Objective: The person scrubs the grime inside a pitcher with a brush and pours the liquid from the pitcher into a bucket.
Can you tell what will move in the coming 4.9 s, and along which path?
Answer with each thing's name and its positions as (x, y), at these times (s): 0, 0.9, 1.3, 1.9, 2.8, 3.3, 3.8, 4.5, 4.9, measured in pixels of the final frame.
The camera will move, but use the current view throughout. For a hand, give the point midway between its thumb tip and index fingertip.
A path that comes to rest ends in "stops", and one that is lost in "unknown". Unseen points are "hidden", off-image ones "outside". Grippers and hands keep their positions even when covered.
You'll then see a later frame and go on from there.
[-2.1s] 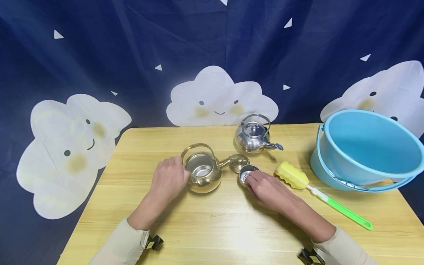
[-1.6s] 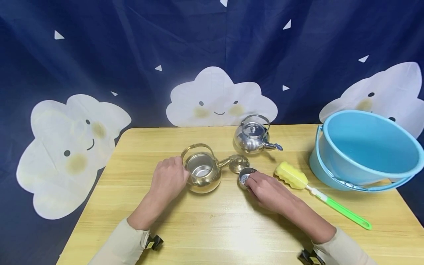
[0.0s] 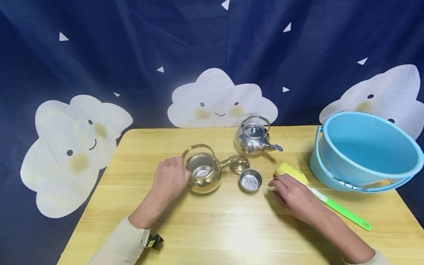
yellow sponge brush with green handle: (320, 196) (320, 196) (319, 195) (319, 194) (318, 191) (313, 188) (306, 184) (291, 176) (282, 171)
right hand: (270, 189) (304, 191) (310, 192) (316, 195) (313, 189) (307, 187) (301, 184) (287, 176) (279, 169)

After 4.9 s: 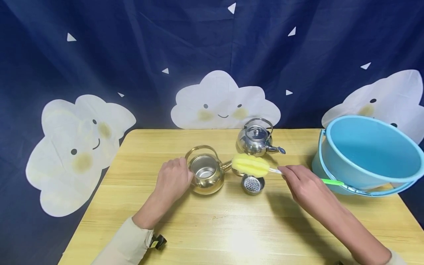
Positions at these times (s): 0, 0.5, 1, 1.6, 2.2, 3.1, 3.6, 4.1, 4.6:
yellow sponge brush with green handle: (286, 173) (267, 166) (249, 161) (240, 160) (238, 162) (235, 163) (233, 163) (231, 156) (228, 155)
right hand: (282, 172) (264, 164) (247, 159) (236, 158) (238, 165) (231, 166) (230, 163) (229, 158) (226, 157)

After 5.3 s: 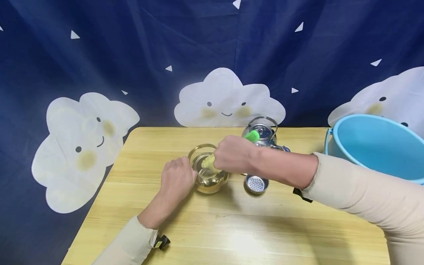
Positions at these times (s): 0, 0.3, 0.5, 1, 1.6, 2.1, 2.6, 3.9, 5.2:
yellow sponge brush with green handle: (229, 151) (235, 152) (238, 152) (243, 157) (241, 159) (241, 160) (251, 160) (293, 171) (306, 184)
right hand: (227, 159) (236, 159) (241, 160) (245, 165) (242, 167) (244, 169) (252, 164) (283, 170) (302, 185)

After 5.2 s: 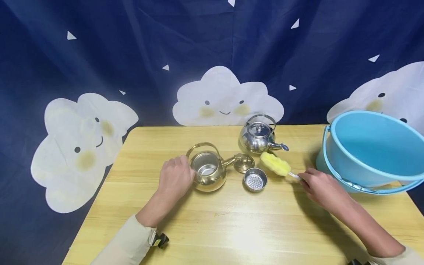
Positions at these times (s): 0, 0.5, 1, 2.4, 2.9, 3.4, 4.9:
gold metal teapot: (208, 173) (208, 172) (208, 172) (208, 172) (208, 173) (208, 172) (217, 166)
left hand: (183, 169) (184, 169) (184, 169) (184, 169) (183, 169) (184, 168) (196, 160)
right hand: (300, 182) (301, 186) (300, 187) (264, 163) (245, 159) (235, 157) (240, 154)

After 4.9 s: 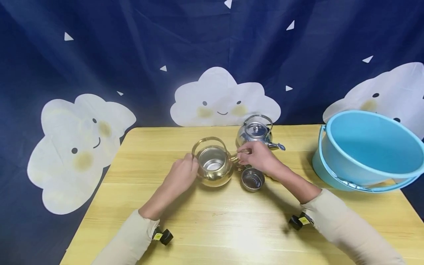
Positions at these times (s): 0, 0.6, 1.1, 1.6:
gold metal teapot: (215, 166) (227, 150) (250, 131) hidden
left hand: (194, 160) (207, 144) (229, 121) unknown
right hand: (237, 154) (254, 141) (284, 125) unknown

